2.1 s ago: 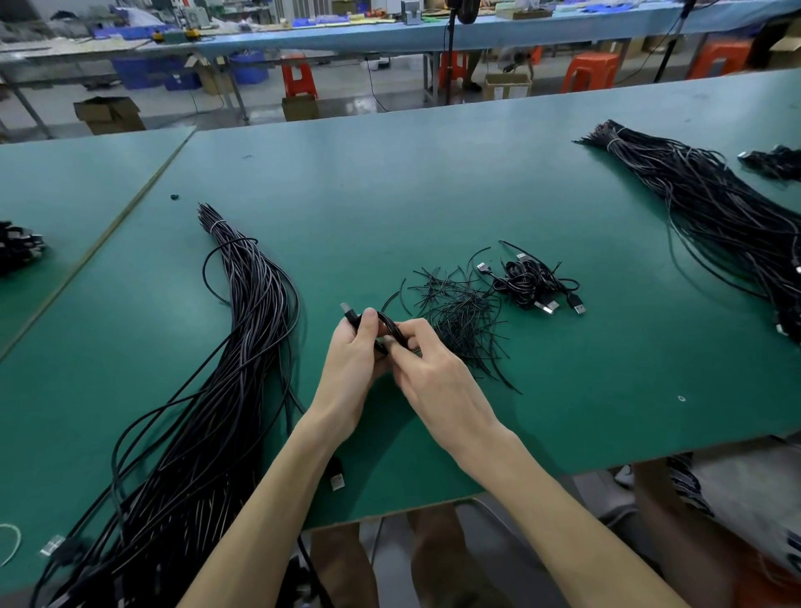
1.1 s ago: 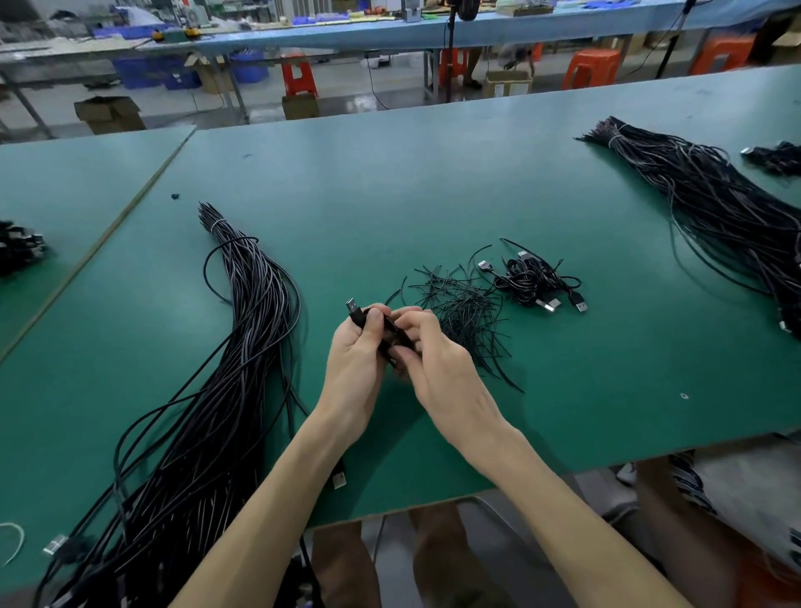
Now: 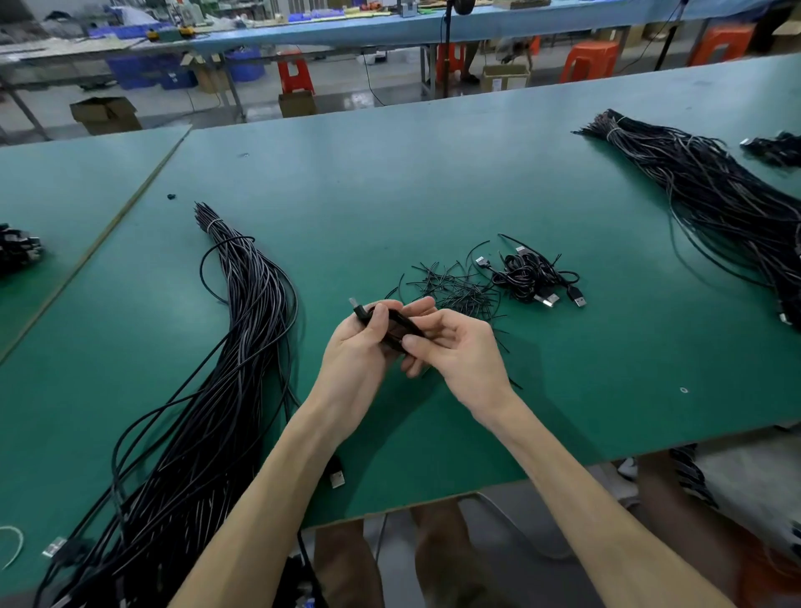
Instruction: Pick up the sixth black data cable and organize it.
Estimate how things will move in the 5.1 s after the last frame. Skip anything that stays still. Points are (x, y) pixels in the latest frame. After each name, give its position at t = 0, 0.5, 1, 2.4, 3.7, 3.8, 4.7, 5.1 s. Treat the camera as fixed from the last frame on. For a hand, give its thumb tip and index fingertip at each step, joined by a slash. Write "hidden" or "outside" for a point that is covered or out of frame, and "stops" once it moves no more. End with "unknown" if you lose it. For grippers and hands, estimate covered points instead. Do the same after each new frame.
black USB data cable: (393, 326) (394, 311) (384, 311) (381, 319) (332, 306) (335, 305) (336, 307) (322, 304)
left hand: (383, 307)/(404, 311) (404, 322)/(407, 288) (401, 326)/(403, 320) (391, 329)/(407, 324) (344, 309)/(353, 307) (346, 309)/(355, 308) (347, 310)/(358, 310) (330, 303)/(338, 302)
right hand: (406, 342)/(407, 331) (411, 334)/(402, 322) (406, 339)/(399, 324) (391, 358)/(374, 365) (395, 300)/(414, 290) (399, 300)/(421, 290) (407, 295)/(413, 308) (359, 325)/(357, 341)

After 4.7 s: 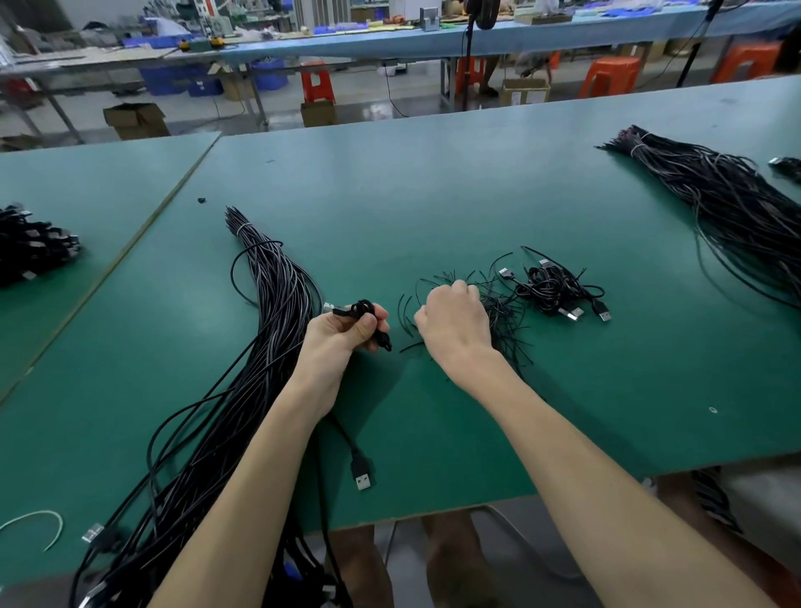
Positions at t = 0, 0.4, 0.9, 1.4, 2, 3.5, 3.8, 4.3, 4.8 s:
black USB data cable: (363, 312) (350, 309) (355, 307) (365, 309) (363, 307) (377, 313) (382, 315) (387, 319) (387, 321)
left hand: (374, 316)/(384, 316) (357, 309)/(365, 308) (363, 301)/(371, 309) (376, 299)/(385, 301) (364, 303)/(379, 311) (371, 301)/(390, 304) (376, 305)/(390, 306) (387, 303)/(400, 308) (383, 304)/(402, 311)
right hand: (431, 304)/(437, 316) (386, 331)/(384, 346) (380, 336)/(380, 354) (375, 341)/(380, 361) (372, 334)/(372, 349) (372, 333)/(384, 308) (375, 331)/(385, 310) (377, 337)/(389, 320) (381, 343)/(387, 339)

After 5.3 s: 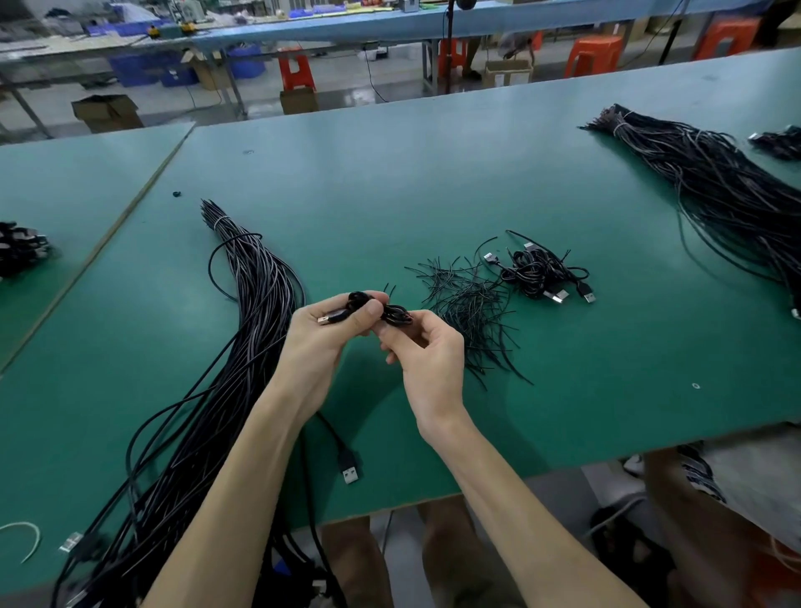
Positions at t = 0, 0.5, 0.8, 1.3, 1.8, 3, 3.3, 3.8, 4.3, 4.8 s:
black USB data cable: (378, 310) (389, 317) (387, 316) (388, 317) (388, 312) (389, 315) (393, 315) (392, 316) (390, 316) (394, 335)
left hand: (379, 303)/(383, 300) (378, 321)/(383, 316) (373, 316)/(385, 310) (376, 315)/(387, 316) (377, 318)/(385, 310) (389, 321)/(392, 297) (381, 322)/(391, 305) (383, 315)/(365, 363) (375, 312)/(390, 292) (394, 321)/(397, 343)
right hand: (379, 322)/(384, 327) (384, 331)/(385, 332) (378, 334)/(381, 338) (380, 330)/(383, 340) (394, 323)/(391, 335) (396, 320)/(395, 334) (390, 323)/(396, 334) (386, 347)/(386, 350) (399, 322)/(397, 332) (398, 345)/(409, 356)

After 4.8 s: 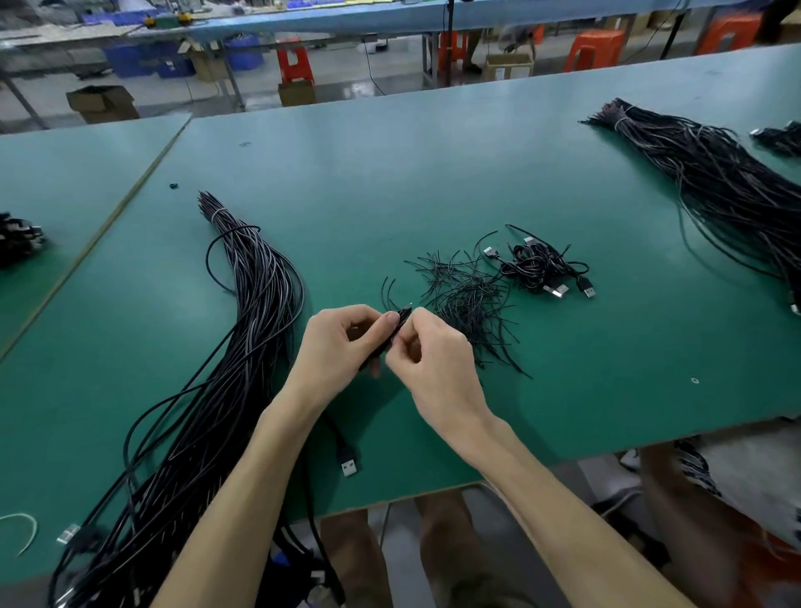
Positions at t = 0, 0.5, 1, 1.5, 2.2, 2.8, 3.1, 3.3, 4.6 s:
black USB data cable: (393, 328) (375, 330) (388, 322) (383, 337) (386, 340) (389, 321) (383, 315) (380, 341) (374, 323)
left hand: (393, 314)/(396, 336) (346, 281)/(387, 313) (395, 317)/(398, 322) (378, 314)/(391, 317) (391, 310)/(384, 350) (382, 341)/(405, 306) (388, 319)/(386, 337) (391, 309)/(370, 359) (375, 302)/(376, 299)
right hand: (397, 338)/(408, 349) (395, 331)/(403, 342) (394, 332)/(406, 346) (396, 339)/(405, 351) (398, 331)/(411, 345) (403, 326)/(407, 336) (391, 330)/(401, 343) (388, 335)/(396, 347) (387, 329)/(387, 345)

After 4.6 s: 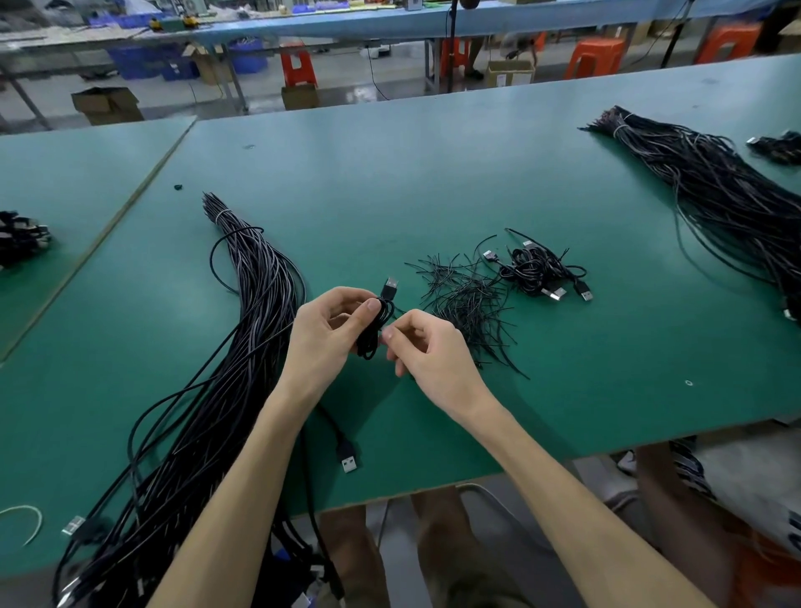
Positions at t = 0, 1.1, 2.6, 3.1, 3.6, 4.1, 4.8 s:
black USB data cable: (376, 323) (387, 323) (394, 322) (400, 336) (394, 334) (384, 332) (384, 318)
left hand: (376, 303)/(378, 299) (392, 315)/(372, 333) (401, 324)/(417, 335) (401, 308)/(429, 329) (393, 306)/(405, 335) (387, 312)/(394, 325) (377, 307)/(392, 305)
right hand: (387, 330)/(388, 345) (404, 334)/(401, 344) (416, 298)/(402, 291) (423, 297)/(415, 312) (413, 312)/(408, 318) (397, 310)/(392, 303) (392, 319)/(388, 319)

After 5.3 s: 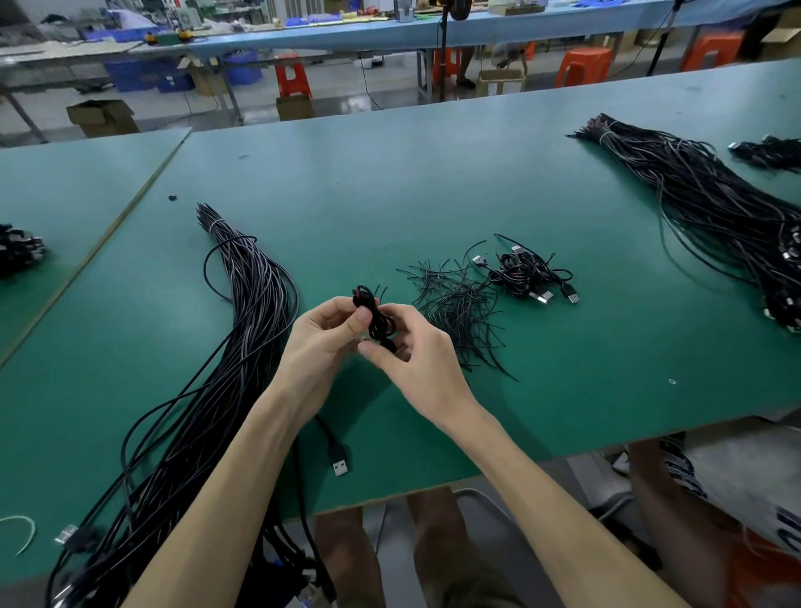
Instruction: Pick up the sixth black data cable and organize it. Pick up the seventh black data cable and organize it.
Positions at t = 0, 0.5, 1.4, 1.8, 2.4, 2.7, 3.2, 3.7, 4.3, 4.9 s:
black USB data cable: (377, 320) (389, 312) (512, 270) hidden hidden hidden hidden hidden hidden hidden
black USB data cable: hidden hidden hidden hidden (271, 283) (309, 282) (420, 340) (402, 305) (404, 301) (405, 299)
left hand: (371, 310)/(374, 311) (376, 315)/(374, 310) (506, 256)/(486, 273) (464, 244)/(450, 277) (278, 312)/(280, 314) (336, 297)/(328, 312) (402, 350)/(388, 369) (380, 289)/(385, 310) (367, 279)/(380, 281) (377, 286)/(384, 300)
right hand: (363, 343)/(377, 316) (402, 327)/(420, 301) unknown

